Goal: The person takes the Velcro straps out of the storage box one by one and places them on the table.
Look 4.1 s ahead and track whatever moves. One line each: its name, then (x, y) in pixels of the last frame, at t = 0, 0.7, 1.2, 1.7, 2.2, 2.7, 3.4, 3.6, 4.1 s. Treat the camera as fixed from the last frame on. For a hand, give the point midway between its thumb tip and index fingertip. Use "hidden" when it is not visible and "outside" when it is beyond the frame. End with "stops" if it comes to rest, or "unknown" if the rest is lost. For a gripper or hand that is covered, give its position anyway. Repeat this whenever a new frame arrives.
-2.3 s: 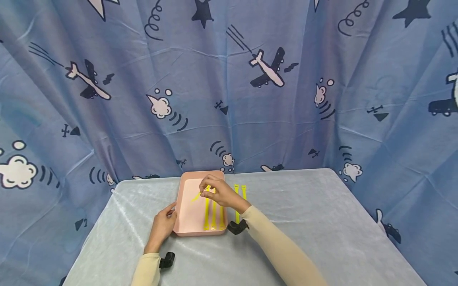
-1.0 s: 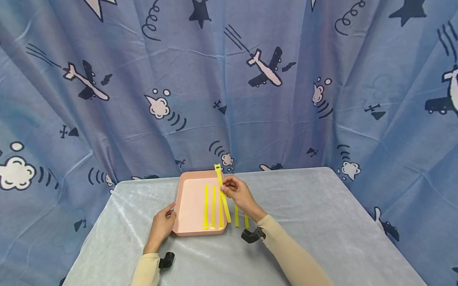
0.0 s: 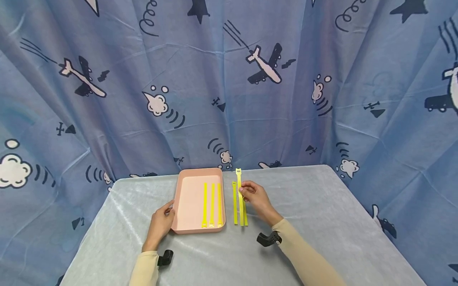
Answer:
yellow Velcro strap: (240, 197) (252, 199) (254, 201) stops
right hand: (247, 187) (259, 189) (261, 191) (261, 192) (261, 193) (261, 193) (259, 192) (257, 192) (248, 192)

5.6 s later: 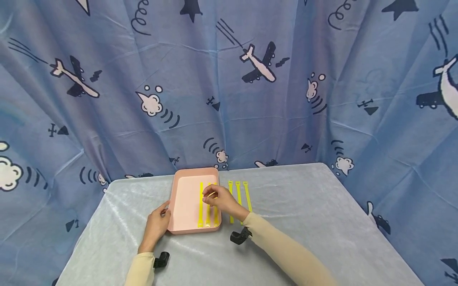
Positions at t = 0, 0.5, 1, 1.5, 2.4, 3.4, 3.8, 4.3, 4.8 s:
right hand: (211, 197) (206, 200) (204, 204) (204, 206) (207, 207) (208, 206) (207, 206) (205, 205) (203, 201)

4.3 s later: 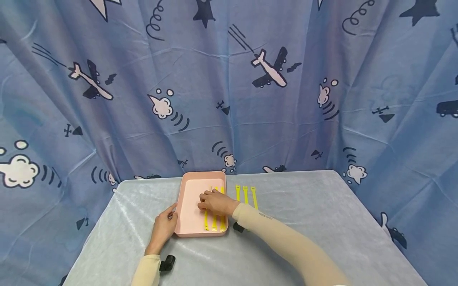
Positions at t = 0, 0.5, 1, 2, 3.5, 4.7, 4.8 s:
yellow Velcro strap: (207, 208) (205, 205) (203, 200) (215, 195) (240, 205) (269, 207) (270, 207)
right hand: (212, 209) (210, 205) (211, 199) (221, 191) (247, 195) (276, 196) (277, 196)

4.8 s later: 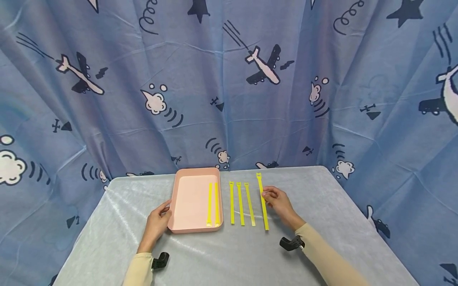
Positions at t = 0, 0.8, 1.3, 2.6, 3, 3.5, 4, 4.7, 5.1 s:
right hand: (270, 191) (270, 193) (268, 195) (256, 198) (247, 198) (238, 196) (228, 189) (216, 194) (213, 199)

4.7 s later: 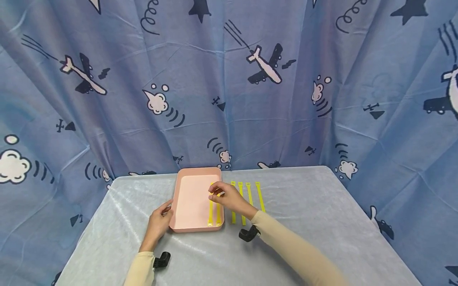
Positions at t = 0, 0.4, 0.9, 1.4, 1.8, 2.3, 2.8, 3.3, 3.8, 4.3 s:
yellow Velcro strap: (211, 205) (211, 205) (211, 205) (211, 205) (211, 205) (208, 205) (207, 205) (206, 206) (202, 207) (201, 202)
right hand: (217, 194) (215, 198) (214, 203) (214, 208) (216, 209) (214, 209) (215, 209) (213, 209) (209, 208) (207, 204)

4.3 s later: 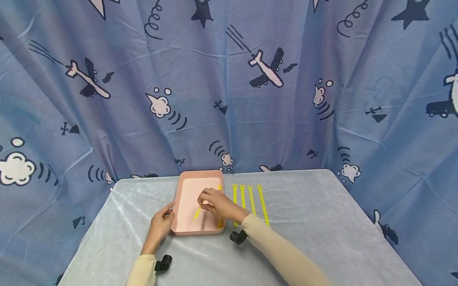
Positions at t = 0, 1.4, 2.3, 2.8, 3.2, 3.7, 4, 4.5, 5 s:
yellow Velcro strap: (203, 204) (210, 200) (230, 203) (245, 204) (257, 204) (270, 205) stops
right hand: (208, 207) (217, 190) (237, 191) (251, 192) (263, 192) (276, 192) (281, 192) stops

